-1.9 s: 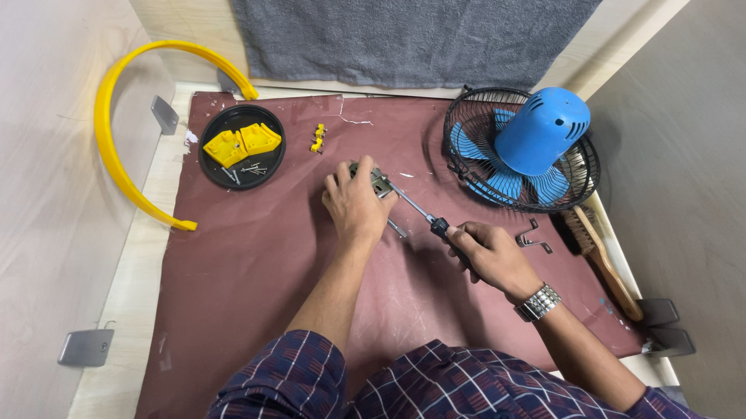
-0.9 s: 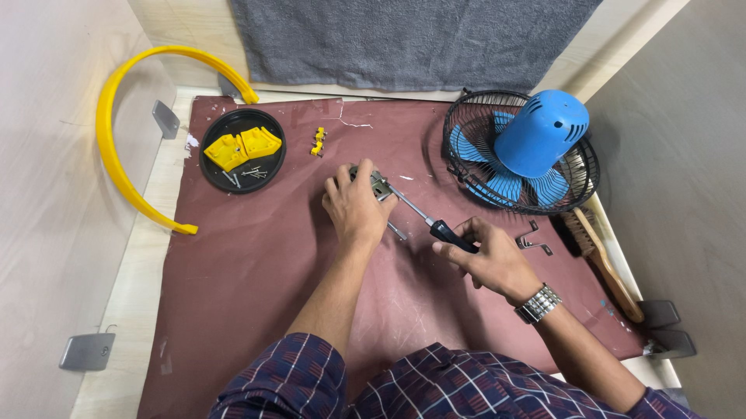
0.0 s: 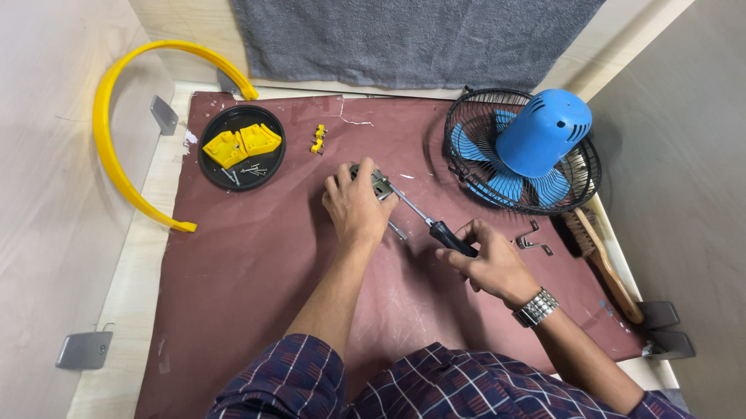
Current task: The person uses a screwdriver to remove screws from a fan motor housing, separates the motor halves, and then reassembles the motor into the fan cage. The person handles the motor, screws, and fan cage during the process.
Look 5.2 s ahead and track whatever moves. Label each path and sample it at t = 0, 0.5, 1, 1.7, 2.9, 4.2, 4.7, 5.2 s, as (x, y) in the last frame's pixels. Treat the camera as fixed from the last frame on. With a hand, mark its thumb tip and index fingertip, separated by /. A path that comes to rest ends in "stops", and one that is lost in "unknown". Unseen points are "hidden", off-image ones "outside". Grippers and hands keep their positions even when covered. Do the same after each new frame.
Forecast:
right hand: (442, 254)/(459, 251) (443, 250)/(457, 252) (447, 247)/(459, 252) (440, 250)/(462, 243) (448, 238)/(454, 247) (449, 237)/(455, 250) (448, 237)/(453, 250) (449, 246)/(458, 246)

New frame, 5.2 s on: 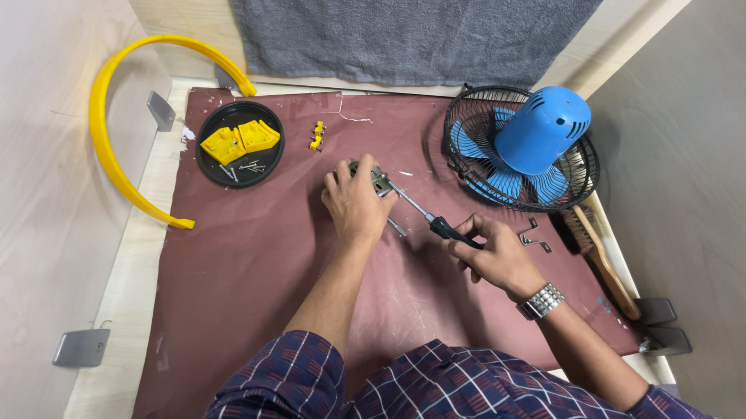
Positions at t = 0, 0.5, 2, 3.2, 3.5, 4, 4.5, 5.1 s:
black-handled screwdriver: (443, 228) (444, 230) (448, 231) (461, 250) (442, 263) (467, 248) (467, 249) hidden
metal fan motor: (368, 185) (368, 186) (370, 186) (329, 162) (327, 170) (369, 193) (385, 178) (401, 190)
left hand: (393, 195)/(374, 165) (394, 195)/(376, 166) (396, 196)/(376, 168) (353, 178)/(311, 156) (353, 179)/(300, 164) (388, 204)/(343, 177) (376, 165)/(363, 169) (423, 196)/(379, 164)
right hand: (448, 243)/(457, 243) (452, 238)/(454, 243) (452, 246)/(458, 247) (461, 265)/(479, 248) (444, 279)/(454, 259) (466, 261)/(482, 248) (464, 261)/(480, 243) (436, 220)/(445, 207)

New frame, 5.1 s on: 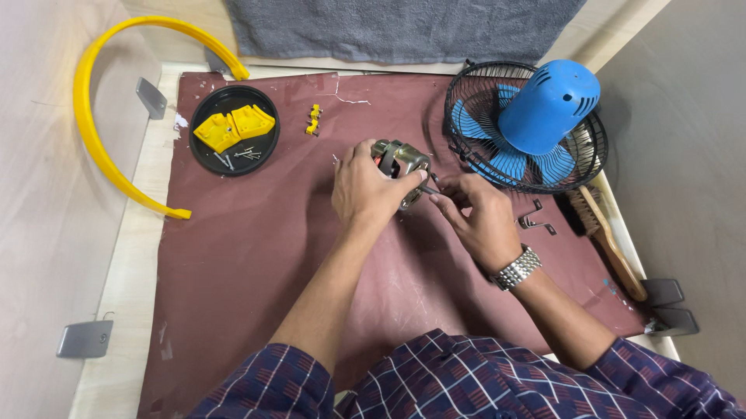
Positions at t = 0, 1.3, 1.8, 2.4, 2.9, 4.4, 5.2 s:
metal fan motor: (399, 170) (398, 192) (388, 191) (394, 223) (397, 223) (404, 210) (409, 202)
left hand: (422, 175)/(376, 143) (418, 188)/(378, 171) (400, 214)/(373, 165) (377, 230)/(410, 205) (388, 223)/(420, 205) (398, 250)/(397, 173) (413, 237)/(398, 166)
right hand: (436, 200)/(445, 186) (436, 203)/(444, 205) (419, 218)/(411, 213) (406, 211)/(388, 235) (415, 215)/(394, 241) (413, 236)/(414, 211) (435, 196)/(397, 220)

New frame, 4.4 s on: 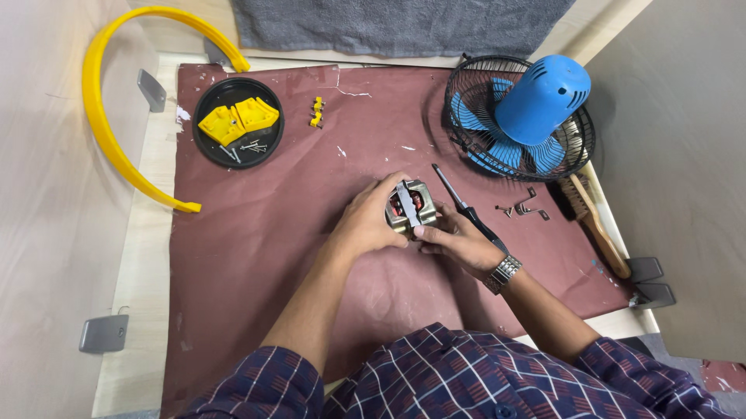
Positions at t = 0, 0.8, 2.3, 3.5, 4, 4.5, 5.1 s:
metal fan motor: (409, 206) (412, 198) (406, 174) (403, 172) (402, 176) (395, 181) (390, 185)
blue plastic motor cover: (542, 100) (542, 100) (536, 92) (397, 94) (395, 101) stops
black wire rear fan guard: (520, 119) (520, 119) (520, 119) (520, 119) (517, 114) (520, 99) (412, 97)
left hand: (404, 245)/(401, 170) (418, 231)/(402, 163) (417, 210)/(393, 156) (416, 211)/(390, 152) (409, 215)/(394, 153) (404, 217)/(383, 154) (395, 223)/(376, 172)
right hand: (419, 231)/(417, 206) (438, 192)/(401, 215) (521, 84)/(576, 67) (409, 116)/(441, 67) (485, 157)/(489, 148) (510, 141)/(510, 135) (498, 177)/(483, 180)

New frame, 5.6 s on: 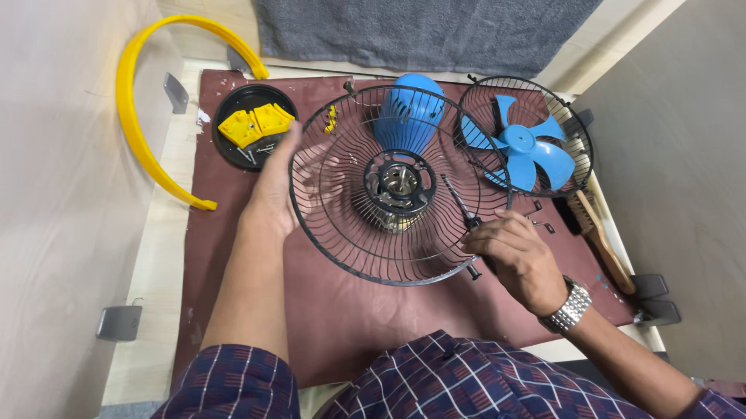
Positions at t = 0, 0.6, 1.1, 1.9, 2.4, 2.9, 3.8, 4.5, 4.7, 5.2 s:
black wire rear fan guard: (400, 183) (398, 198) (400, 200) (413, 204) stops
left hand: (298, 137)/(327, 144) (312, 168)/(322, 165) (357, 176)/(349, 143) (416, 204)/(416, 194) (421, 205)/(418, 201) (422, 208)/(419, 198) (442, 221)/(430, 191) (443, 220)/(426, 190) (442, 221)/(427, 189) (439, 216)/(425, 186)
right hand: (481, 251)/(471, 248) (486, 263)/(466, 257) (482, 262)/(469, 259) (497, 265)/(474, 255) (479, 204)/(482, 204) (482, 209)/(485, 209) (481, 212)/(483, 214) (528, 228)/(530, 223) (516, 229)/(526, 225) (538, 192)/(536, 196)

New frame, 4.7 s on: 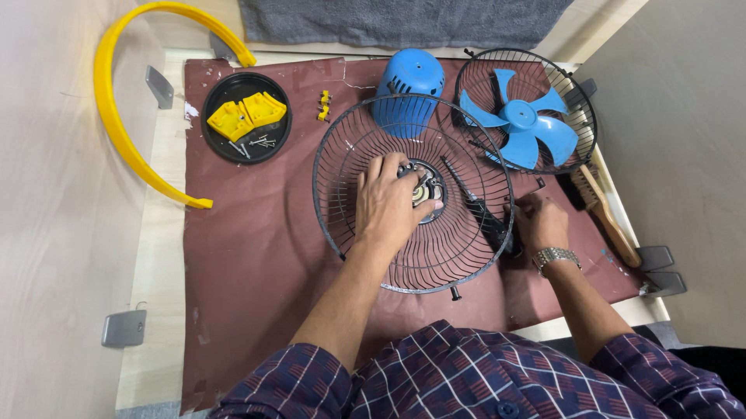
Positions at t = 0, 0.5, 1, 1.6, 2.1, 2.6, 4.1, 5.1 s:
black-handled screwdriver: (478, 208) (478, 208) (478, 208) (478, 208) (478, 208) (478, 208) (478, 208) (613, 150)
small metal screw: hidden (526, 172) (437, 178) (431, 182) (432, 182) (432, 181) hidden hidden
left hand: (437, 208)/(419, 175) (433, 202)/(417, 172) (437, 208)/(423, 174) (428, 190)/(424, 177) (433, 189)/(425, 177) stops
right hand: (511, 209)/(522, 203) (535, 170)/(532, 174) (443, 180)/(440, 180) (436, 183)/(438, 184) (439, 184)/(442, 181) (438, 182)/(442, 184) (480, 177)/(474, 167) (643, 126)/(640, 131)

